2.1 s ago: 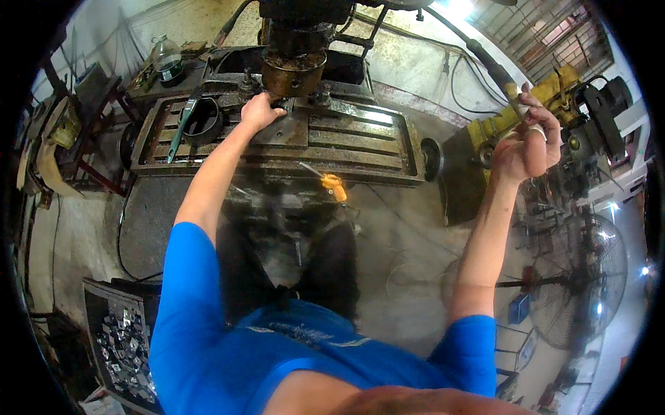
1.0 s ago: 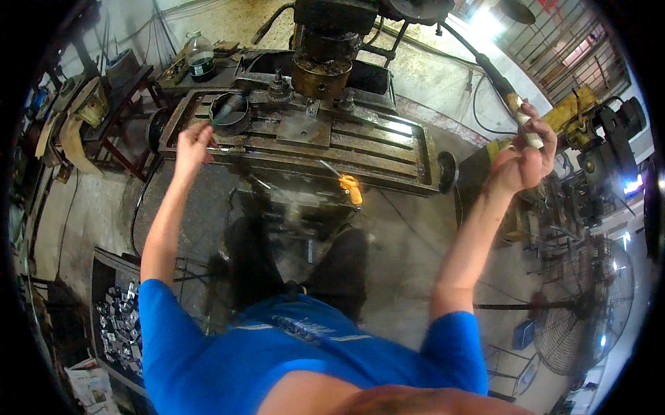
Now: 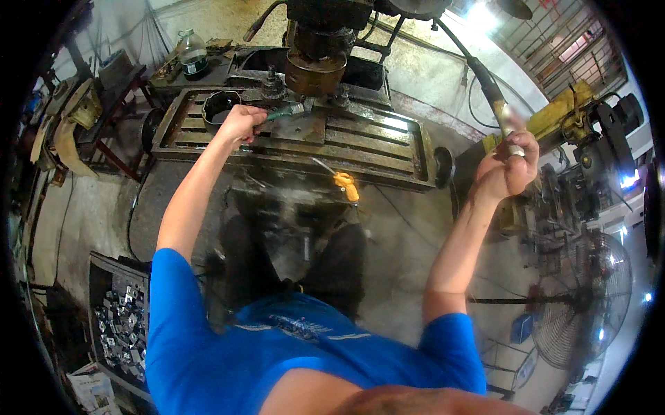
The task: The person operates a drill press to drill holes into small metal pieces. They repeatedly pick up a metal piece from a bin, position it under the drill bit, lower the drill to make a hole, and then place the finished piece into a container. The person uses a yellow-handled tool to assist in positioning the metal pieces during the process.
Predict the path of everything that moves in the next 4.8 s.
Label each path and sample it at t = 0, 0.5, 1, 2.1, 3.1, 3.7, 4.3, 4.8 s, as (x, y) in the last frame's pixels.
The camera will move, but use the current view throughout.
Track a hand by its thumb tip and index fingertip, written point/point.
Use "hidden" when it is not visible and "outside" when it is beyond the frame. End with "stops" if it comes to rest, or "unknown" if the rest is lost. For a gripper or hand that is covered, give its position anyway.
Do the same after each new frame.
green-handled brush: (286, 111) (290, 124) (290, 124) (297, 117) (296, 107) (205, 108) (205, 123) (205, 123)
yellow air blow gun: (344, 184) (344, 184) (344, 184) (344, 184) (344, 184) (344, 184) (349, 182) (297, 262)
drill press feed lever: (490, 89) (480, 93) (471, 97) (492, 85) (541, 19) stops
left hand: (267, 115)/(269, 116) (270, 129)/(273, 128) (269, 134)/(270, 129) (277, 132)/(276, 123) (286, 120)/(287, 110) (201, 127)/(198, 113) (196, 142)/(186, 121) (257, 177)/(270, 180)
right hand: (512, 156)/(512, 140) (496, 164)/(498, 149) (485, 166)/(482, 156) (522, 143)/(514, 131) (585, 28)/(580, 19) (558, 84)/(561, 65) (352, 203)/(348, 198) (326, 267)/(312, 254)

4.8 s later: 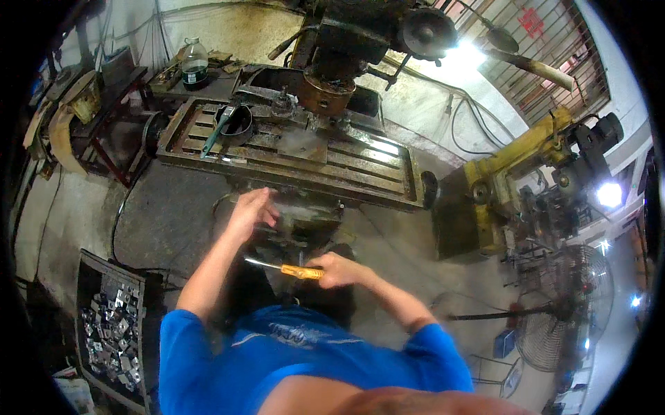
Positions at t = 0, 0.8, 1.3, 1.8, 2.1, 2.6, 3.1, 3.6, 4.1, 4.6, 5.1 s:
yellow air blow gun: (297, 272) (335, 176) (321, 161) (281, 254) (287, 249) (286, 254) (288, 257) (228, 254) (247, 237) (283, 236) (341, 198)
small square metal piece: hidden hidden hidden (229, 227) (128, 253) hidden hidden hidden hidden hidden hidden
small square metal piece: hidden hidden hidden hidden hidden hidden hidden (146, 227) (183, 214) (223, 193) (276, 143)
left hand: (263, 190)/(273, 194) (241, 207)/(244, 201) (224, 210)/(227, 203) (228, 221)/(232, 219) (131, 262)/(129, 250) (100, 304)/(97, 302) (102, 303)/(91, 298) (136, 227)/(142, 218) (175, 214)/(180, 205) (214, 193)/(224, 184) (278, 157)/(280, 138)
right hand: (323, 278)/(310, 266) (344, 198)/(353, 195) (330, 182)/(340, 182) (302, 265)/(302, 264) (305, 266)/(298, 263) (305, 270)/(301, 265) (305, 273)/(296, 264) (254, 272)/(256, 263) (273, 255)/(276, 249) (305, 258)/(308, 253) (349, 221)/(356, 221)

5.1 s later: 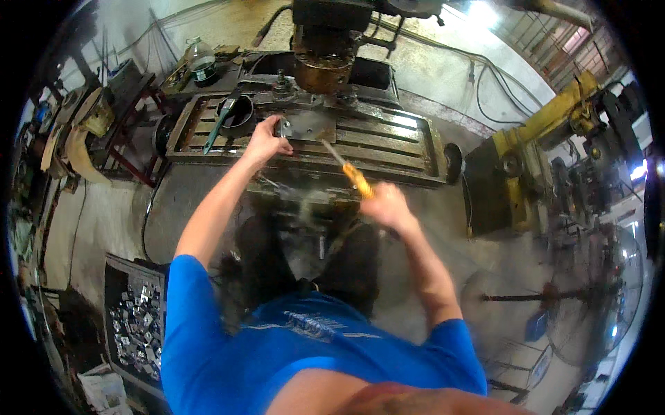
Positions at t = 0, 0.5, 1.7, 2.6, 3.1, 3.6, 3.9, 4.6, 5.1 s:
yellow air blow gun: (355, 178) (350, 142) (357, 182) stops
drill press feed lever: (542, 6) (542, 6) (542, 6) (492, 67) (501, 70) (495, 76) (495, 75) (487, 84) (480, 93)
small square metal piece: (283, 128) (300, 119) (309, 108) (310, 107) (310, 106) (262, 121) (231, 133) (163, 168) (163, 173)
left hand: (286, 142)/(287, 122) (304, 131)/(300, 112) (308, 116)/(300, 105) (312, 115)/(303, 105) (314, 114)/(306, 102) (271, 120)/(272, 101) (211, 135)/(206, 115) (167, 176)/(158, 161) (164, 184)/(156, 171)
right hand: (364, 203)/(373, 202) (359, 166)/(359, 170) (519, 102)/(518, 77) (533, 134)/(533, 126) (534, 129)/(537, 122) (523, 139)/(527, 132) (523, 134)/(525, 130) (508, 144)/(511, 142) (495, 151)/(497, 152)

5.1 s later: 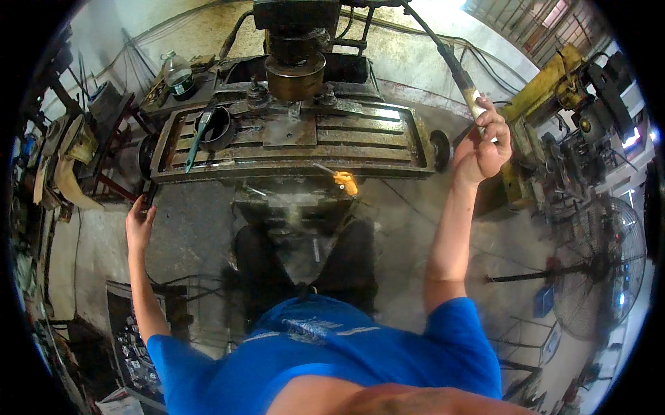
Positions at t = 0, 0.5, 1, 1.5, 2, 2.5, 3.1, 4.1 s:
yellow air blow gun: (344, 181) (344, 181) (344, 181) (344, 181) (344, 181) (344, 181) (354, 175) (324, 156)
drill press feed lever: (460, 77) (458, 78) (475, 75) (477, 56) (482, 49) (508, 11) (511, 4) (511, 4)
small square metal piece: (149, 197) (111, 270) (123, 339) hidden hidden hidden hidden hidden
small square metal piece: hidden hidden hidden hidden hidden hidden (146, 227) (154, 247)
left hand: (151, 208)/(142, 195) (118, 267)/(108, 260) (126, 339)/(118, 339) (123, 333)/(122, 334) (124, 333)/(114, 336) (110, 326)/(111, 328) (137, 231)/(140, 230) (148, 247)/(148, 250)
right hand: (482, 138)/(484, 139) (489, 134)/(489, 127) (513, 119)/(507, 113) (524, 102)/(521, 96) (534, 94)/(526, 84) (570, 55)/(563, 34) (357, 193)/(356, 192) (343, 177)/(350, 168)

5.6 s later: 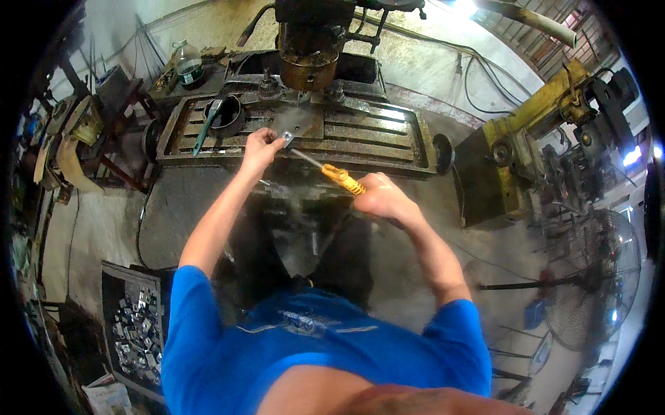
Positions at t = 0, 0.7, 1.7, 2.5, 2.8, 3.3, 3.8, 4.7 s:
green-handled brush: (206, 128) (206, 128) (206, 128) (206, 128) (206, 128) (206, 128) (206, 128) (223, 119)
drill press feed lever: (514, 12) (514, 12) (517, 15) (485, 52) (482, 54) (475, 61) (474, 63) (479, 65)
small square metal piece: (286, 139) (294, 121) (301, 103) (300, 103) (299, 104) (302, 104) (299, 105) hidden
left hand: (285, 138)/(280, 140) (298, 129)/(282, 128) (303, 112)/(297, 98) (302, 111)/(296, 99) (303, 112)/(296, 99) (303, 111)/(297, 100) (301, 111)/(296, 96) (215, 135)/(214, 128)
right hand: (363, 198)/(367, 197) (359, 189)/(359, 179) (590, 46)/(569, 15) (534, 104)/(524, 80) (533, 110)/(522, 84) (520, 121)/(513, 101) (513, 120)/(514, 99) (512, 123)/(513, 100)

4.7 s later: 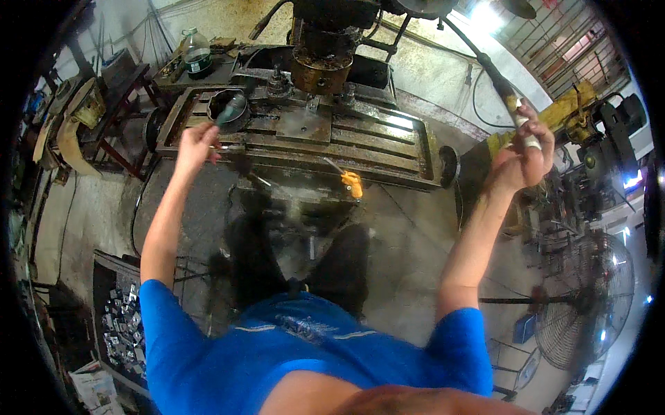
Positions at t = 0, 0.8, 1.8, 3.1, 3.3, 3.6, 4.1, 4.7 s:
green-handled brush: (226, 114) (288, 107) (293, 121) (303, 115) (307, 112) (311, 106) (282, 111) (215, 109)
drill press feed lever: (501, 84) (497, 89) (476, 97) (504, 82) (522, 79) (546, 49) (545, 27) (547, 29)
left hand: (216, 130)/(216, 123) (277, 113)/(277, 108) (277, 134)/(276, 125) (292, 129)/(288, 118) (299, 124)/(297, 114) (302, 119)/(300, 109) (270, 126)/(269, 117) (213, 134)/(210, 114)
right hand: (527, 145)/(529, 121) (521, 150)/(520, 133) (493, 161)/(488, 149) (531, 134)/(528, 119) (557, 121)/(549, 108) (593, 66)/(581, 58) (592, 32)/(582, 24) (381, 195)/(377, 186)

